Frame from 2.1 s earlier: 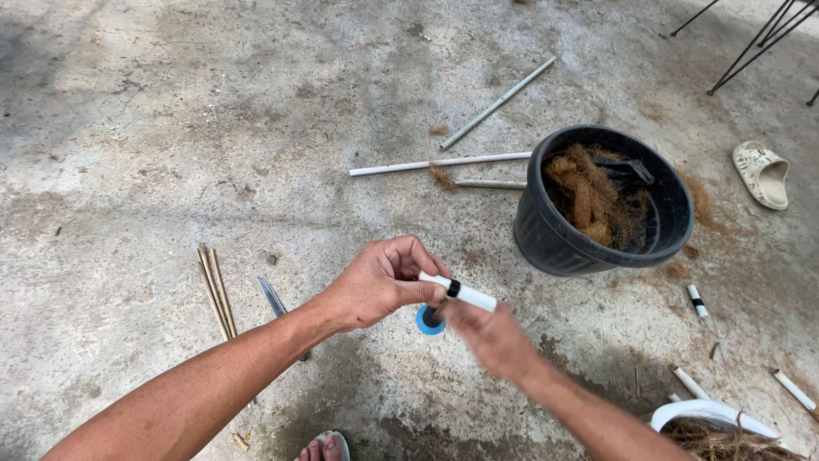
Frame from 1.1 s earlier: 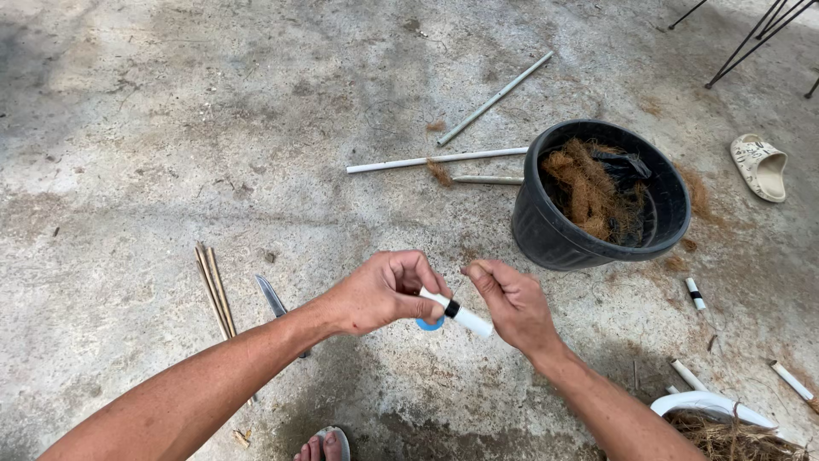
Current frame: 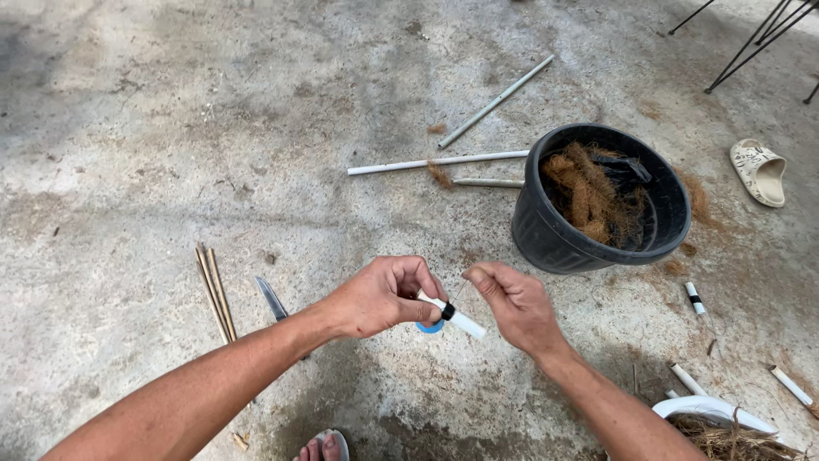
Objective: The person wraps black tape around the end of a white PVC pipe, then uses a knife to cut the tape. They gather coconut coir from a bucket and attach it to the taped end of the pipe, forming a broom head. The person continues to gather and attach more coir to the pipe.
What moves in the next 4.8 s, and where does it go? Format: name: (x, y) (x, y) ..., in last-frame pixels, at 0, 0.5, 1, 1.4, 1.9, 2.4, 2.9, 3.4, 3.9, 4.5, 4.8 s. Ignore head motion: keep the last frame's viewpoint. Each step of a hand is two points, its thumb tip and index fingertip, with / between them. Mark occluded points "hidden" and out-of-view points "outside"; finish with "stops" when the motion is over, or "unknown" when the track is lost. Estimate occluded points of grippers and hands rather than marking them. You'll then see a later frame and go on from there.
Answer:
short white PVC pipe with black band: (452, 315) (456, 289) (436, 290) (439, 297) (457, 305) (440, 287) (448, 314) (457, 298) (446, 291) (435, 287) (461, 303)
left hand: (439, 316)/(434, 304) (439, 290)/(437, 280) (424, 299)/(419, 292) (427, 304)/(424, 296) (439, 301)/(439, 294) (421, 293)/(419, 286) (437, 316)/(436, 306) (441, 299)/(438, 288) (431, 297)/(426, 287) (420, 294)/(416, 289) (442, 303)/(439, 295)
right hand: (475, 279)/(462, 278) (437, 319)/(429, 324) (450, 320)/(436, 326) (460, 303)/(446, 315) (467, 287)/(455, 293) (433, 337)/(424, 343) (472, 282)/(458, 290) (452, 310)/(442, 315) (448, 318)/(438, 327) (451, 335)/(435, 337) (445, 332)/(433, 331)

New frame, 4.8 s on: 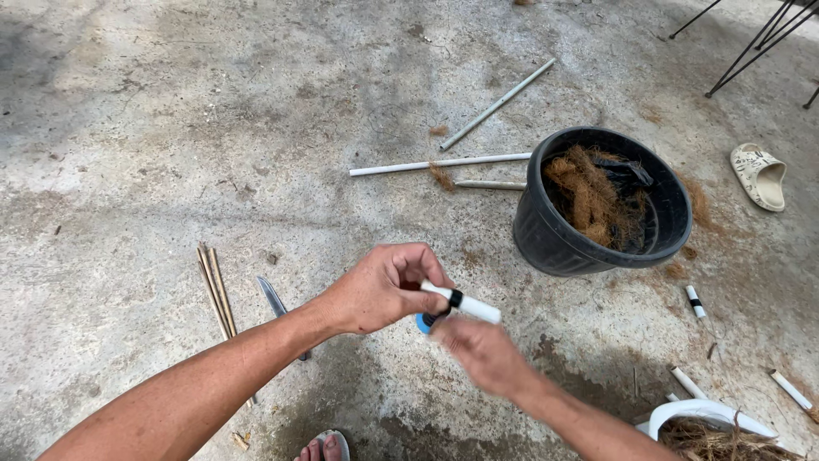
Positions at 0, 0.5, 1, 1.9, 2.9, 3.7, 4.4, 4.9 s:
short white PVC pipe with black band: (461, 301) (434, 286) (447, 311) (458, 295) (438, 297) (443, 313) (432, 303) (453, 312)
left hand: (442, 301)/(439, 293) (419, 292)/(418, 288) (429, 315)/(429, 305) (441, 294)/(438, 282) (421, 304)/(422, 298) (427, 318)/(423, 309) (422, 312)/(420, 304) (435, 309)/(433, 300)
right hand: (444, 330)/(432, 329) (438, 333)/(428, 342) (470, 291)/(454, 301) (454, 307)/(447, 314) (462, 301)/(448, 307) (459, 299)/(442, 305) (451, 317)/(438, 324) (457, 285)/(451, 294)

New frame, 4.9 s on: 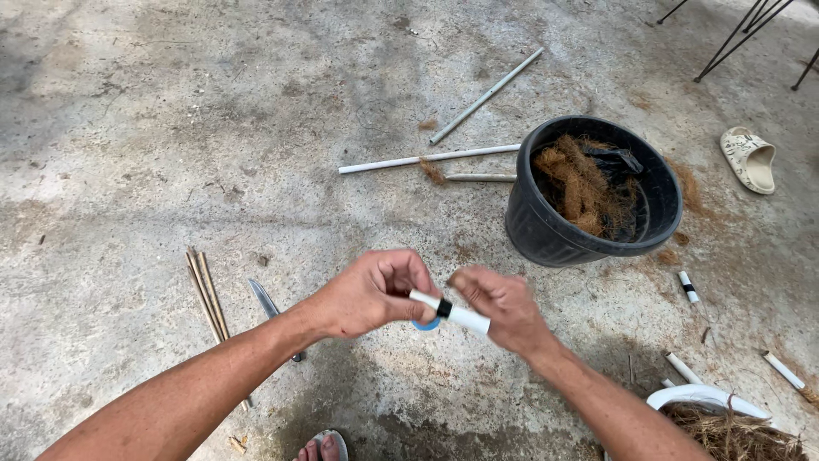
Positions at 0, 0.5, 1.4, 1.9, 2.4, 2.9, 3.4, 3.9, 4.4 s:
short white PVC pipe with black band: (449, 311) (437, 291) (422, 296) (444, 317) (448, 290) (426, 290) (448, 317) (445, 282) (418, 299)
left hand: (431, 309)/(429, 300) (420, 295)/(417, 285) (414, 308)/(411, 297) (424, 322)/(424, 308) (429, 294)/(425, 281) (413, 298)/(410, 289) (430, 319)/(430, 304) (422, 288)/(421, 275) (411, 308)/(410, 301)
right hand: (453, 284)/(448, 292) (433, 330)/(423, 342) (435, 323)/(425, 330) (454, 290)/(443, 295) (444, 316)/(434, 316) (433, 325)/(425, 336) (457, 288)/(446, 289) (440, 315)/(435, 326) (437, 319)/(426, 324)

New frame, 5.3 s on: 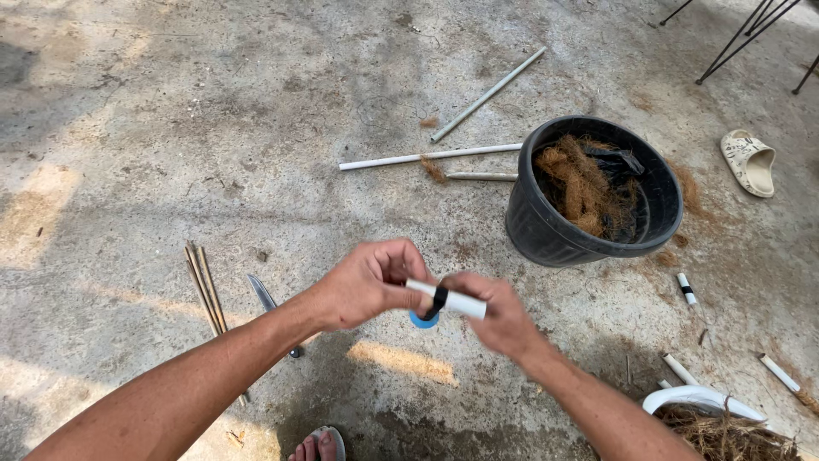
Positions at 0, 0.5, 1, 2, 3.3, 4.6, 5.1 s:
short white PVC pipe with black band: (445, 297) (431, 286) (435, 316) (424, 287) (422, 299) (451, 316) (438, 287)
left hand: (429, 298)/(423, 288) (415, 292)/(412, 281) (418, 321)/(419, 311) (412, 294)/(410, 288) (415, 307)/(413, 301) (434, 315)/(430, 305) (425, 294)/(418, 282)
right hand: (446, 291)/(434, 300) (430, 330)/(425, 341) (454, 293)/(440, 301) (433, 317)/(424, 325) (442, 308)/(431, 311) (450, 284)/(438, 285) (432, 328)/(424, 335)

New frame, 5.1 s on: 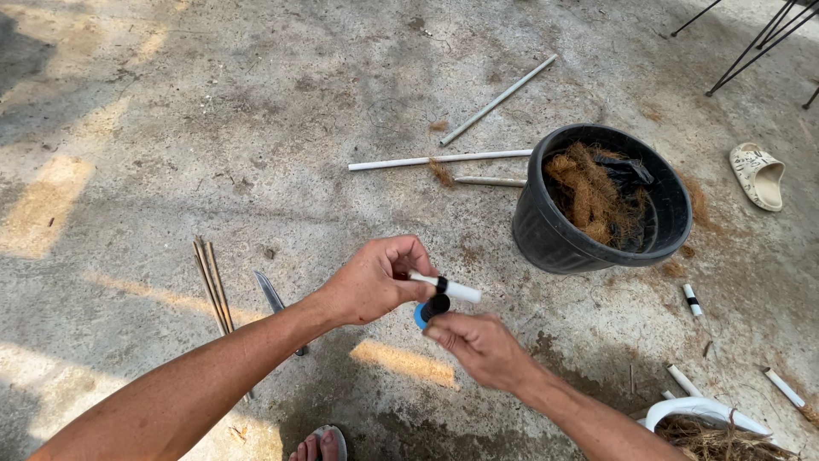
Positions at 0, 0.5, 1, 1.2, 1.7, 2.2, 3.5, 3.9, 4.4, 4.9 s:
short white PVC pipe with black band: (445, 286) (435, 305) (452, 309) (431, 271) (423, 257) (376, 218) (371, 216) (416, 226) (416, 245) (444, 249)
black-handled knife: (278, 306) (278, 306) (278, 306) (278, 306) (278, 306) (278, 306) (442, 317) (437, 293) (479, 272) (479, 236)
left hand: (432, 292)/(426, 280) (421, 310)/(419, 303) (431, 313)/(430, 306) (424, 282)/(420, 265) (407, 271)/(419, 239) (365, 238)/(375, 218) (355, 231)/(393, 213) (419, 232)/(426, 249) (432, 252)/(425, 267) (471, 259)/(458, 280)
right hand: (438, 327)/(430, 333) (449, 308)/(436, 309) (461, 285)/(450, 285) (434, 326)/(425, 325) (443, 283)/(436, 289) (355, 375)/(353, 361) (462, 341)/(453, 313) (454, 319)/(452, 259) (487, 280)/(471, 250) (504, 278)/(501, 235)

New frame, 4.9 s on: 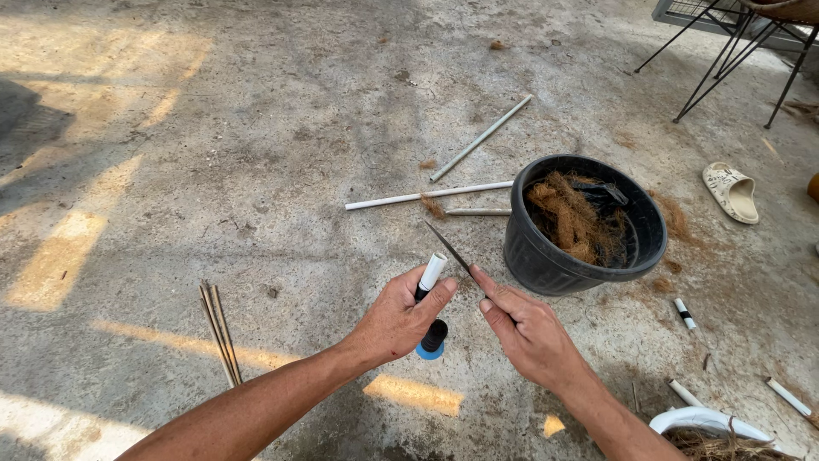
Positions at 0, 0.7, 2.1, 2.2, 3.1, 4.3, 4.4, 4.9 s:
short white PVC pipe with black band: (429, 278) (447, 307) (318, 212) (321, 229) (354, 248) (403, 242) (422, 240) (483, 227)
black-handled knife: (463, 264) (464, 281) (528, 393) (521, 396) stops
black plastic bucket: (584, 228) (584, 228) (584, 228) (584, 228) (527, 247) (526, 262) stops
long clump of brown coconut coir: (572, 209) (572, 209) (572, 209) (572, 209) (572, 209) (535, 233) (534, 230) (518, 242)
left hand: (453, 286)/(444, 306) (455, 310)/(446, 313) (330, 208)/(327, 218) (337, 225)/(329, 255) (373, 248)/(367, 267) (425, 244)/(425, 260) (448, 245)/(447, 253) (509, 248)/(499, 243)
right hand: (486, 302)/(481, 261) (479, 316)/(484, 276) (519, 356)/(528, 340) (537, 301)/(547, 301) (595, 286)/(594, 284) (544, 234)/(545, 227) (543, 234)/(543, 222) (528, 246)/(522, 239)

